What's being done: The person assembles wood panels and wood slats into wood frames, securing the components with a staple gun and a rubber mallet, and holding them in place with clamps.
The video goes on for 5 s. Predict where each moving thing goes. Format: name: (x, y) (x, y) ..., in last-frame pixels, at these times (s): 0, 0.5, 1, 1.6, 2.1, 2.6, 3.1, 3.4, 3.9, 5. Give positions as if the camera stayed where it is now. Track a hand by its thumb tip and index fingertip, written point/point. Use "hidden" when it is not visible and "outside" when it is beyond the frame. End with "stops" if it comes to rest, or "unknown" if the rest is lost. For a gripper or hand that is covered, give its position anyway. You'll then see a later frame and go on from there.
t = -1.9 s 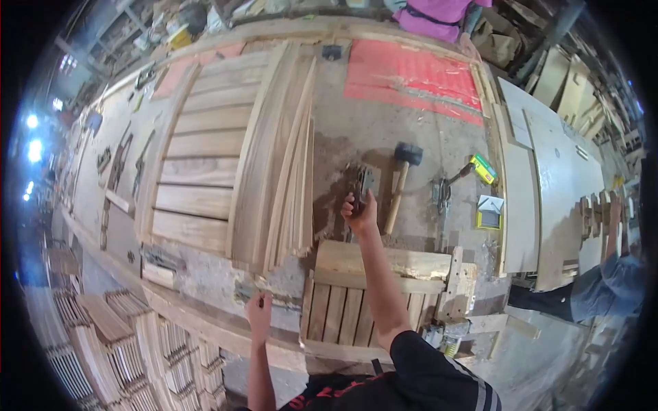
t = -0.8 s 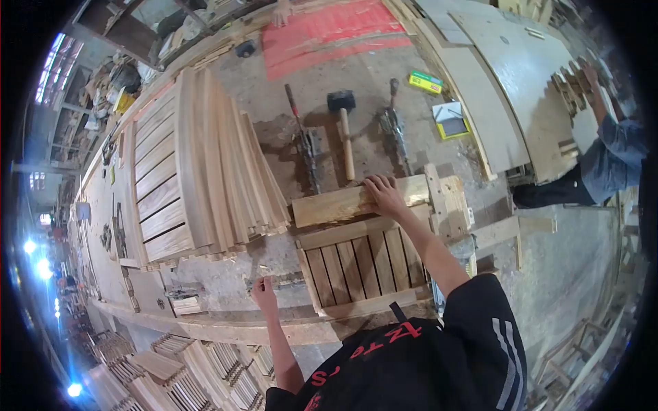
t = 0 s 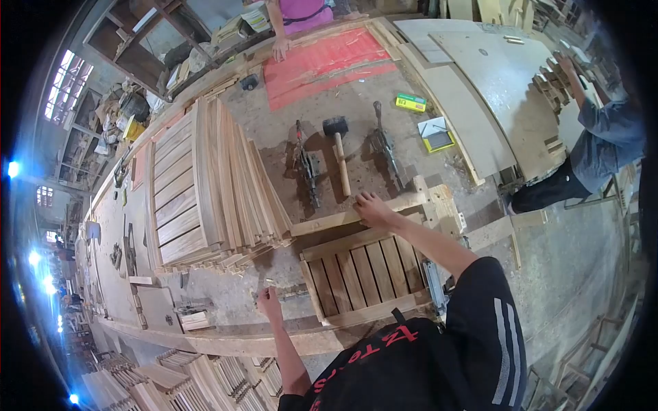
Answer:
thick curved wooden block: (360, 216) (395, 196) (377, 221) (400, 188) (383, 209) (364, 181) (350, 216) (354, 214) (356, 220) (357, 221)
right hand: (362, 218)/(356, 202) (390, 203)/(393, 198) (366, 227)/(369, 230) (411, 196)/(409, 186) (391, 209)/(395, 209) (382, 206)/(383, 187) (354, 225)/(351, 208) (345, 225)/(346, 200) (348, 232)/(345, 205) (366, 118)/(379, 107)

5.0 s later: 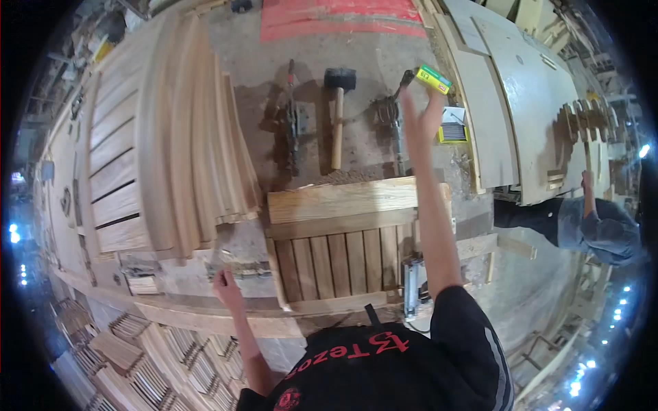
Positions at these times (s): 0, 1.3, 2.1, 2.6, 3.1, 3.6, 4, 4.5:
pneumatic staple gun: (415, 286) (415, 286) (415, 286) (415, 286) (415, 286) (426, 280) (428, 262) (374, 256)
toggle clamp with red handle: (293, 118) hidden (287, 131) (295, 127) (293, 140) stops
toggle clamp with dark handle: (398, 118) (385, 123) (393, 124) stops
metal toggle clamp: (234, 270) (239, 271) (240, 270) (249, 267) (232, 268) (234, 277) stops
right hand: (405, 91)/(424, 83) (389, 115)/(389, 123) (261, 107)/(273, 123) (268, 145)/(285, 150) (446, 226)/(452, 221) (437, 279)/(438, 275) (427, 254)/(427, 257) (369, 256)/(371, 256)

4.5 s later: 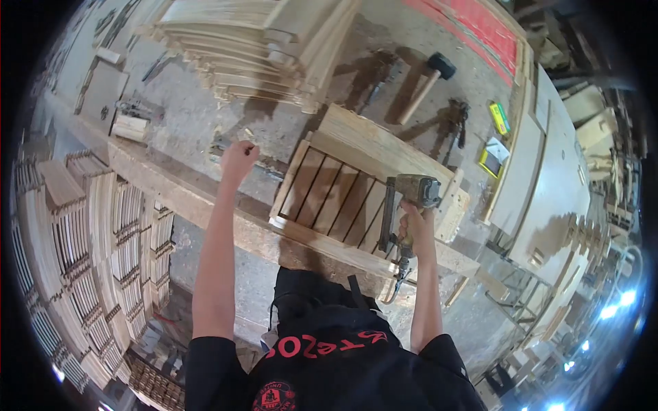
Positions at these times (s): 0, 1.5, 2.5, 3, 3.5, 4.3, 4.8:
pneumatic staple gun: (409, 206) (328, 164) (290, 250) (324, 263) (346, 273) (378, 282) (404, 292)
metal toggle clamp: (245, 158) (232, 160) (233, 158) (241, 158) (245, 160) (251, 159) (250, 159)
right hand: (404, 203)/(403, 206) (324, 163)/(328, 170) (295, 267)/(301, 247) (326, 280)/(335, 260) (348, 290)/(356, 270) (377, 299)/(383, 278) (400, 309)/(408, 291)

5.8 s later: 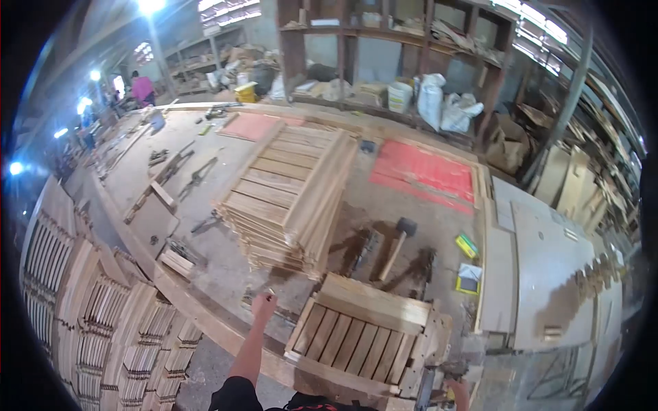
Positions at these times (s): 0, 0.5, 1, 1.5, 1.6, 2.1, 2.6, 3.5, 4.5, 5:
toggle clamp with dark handle: (426, 271) (426, 271) (429, 269) (427, 271) (425, 269) (431, 259) (424, 260) stops
right hand: (448, 381)/(446, 384) (441, 280)/(429, 284) (438, 271)/(432, 276) (425, 274)/(424, 279) (425, 269)/(428, 274) (429, 262)/(428, 266) (438, 197)/(443, 197) (379, 191)/(373, 198) (361, 235)/(361, 225) (359, 225)/(367, 218)

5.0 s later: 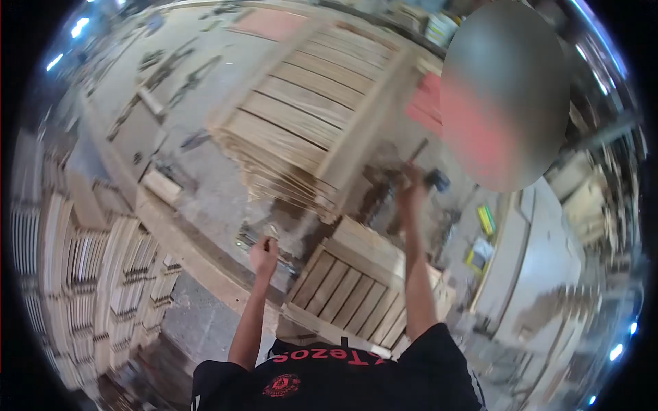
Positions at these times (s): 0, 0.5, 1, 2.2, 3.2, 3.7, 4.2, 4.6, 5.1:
slatted wooden panel: (352, 299) (352, 299) (354, 301) (366, 315) (222, 382) (129, 409) hidden hidden hidden
metal toggle clamp: (262, 250) (244, 239) stops
left hand: (275, 240)/(274, 240) (213, 234)/(207, 231) (304, 296)/(294, 285) (323, 292)/(313, 281) (174, 406)/(189, 396) (120, 406)/(132, 405) unknown
right hand: (401, 177)/(412, 169) (412, 304)/(428, 296) (405, 280)/(419, 267) (406, 360)/(412, 354) (319, 346)/(314, 347) outside/(148, 396) unknown

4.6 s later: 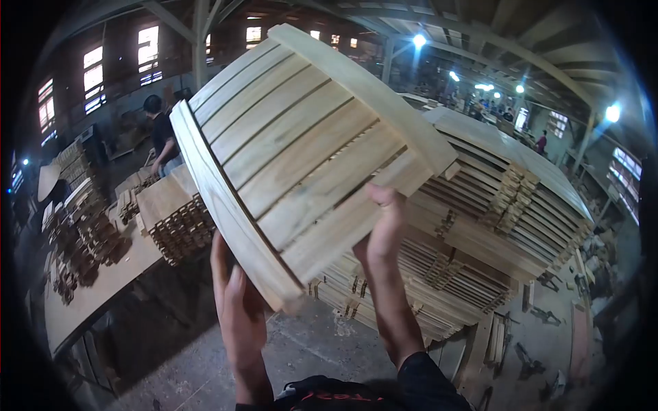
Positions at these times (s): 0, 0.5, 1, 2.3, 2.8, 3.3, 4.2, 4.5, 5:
slatted wooden panel: (303, 159) (336, 93) (371, 111) (390, 120) (392, 107) hidden hidden hidden hidden
left hand: (234, 268)/(225, 228) (281, 91)/(289, 90) (327, 93)/(330, 98) (345, 92)/(352, 93) (324, 217)/(332, 223) outside unknown
right hand: (373, 190)/(371, 173) (339, 95)/(336, 103) (359, 110)/(348, 122) (320, 345)/(317, 350) outside outside unknown

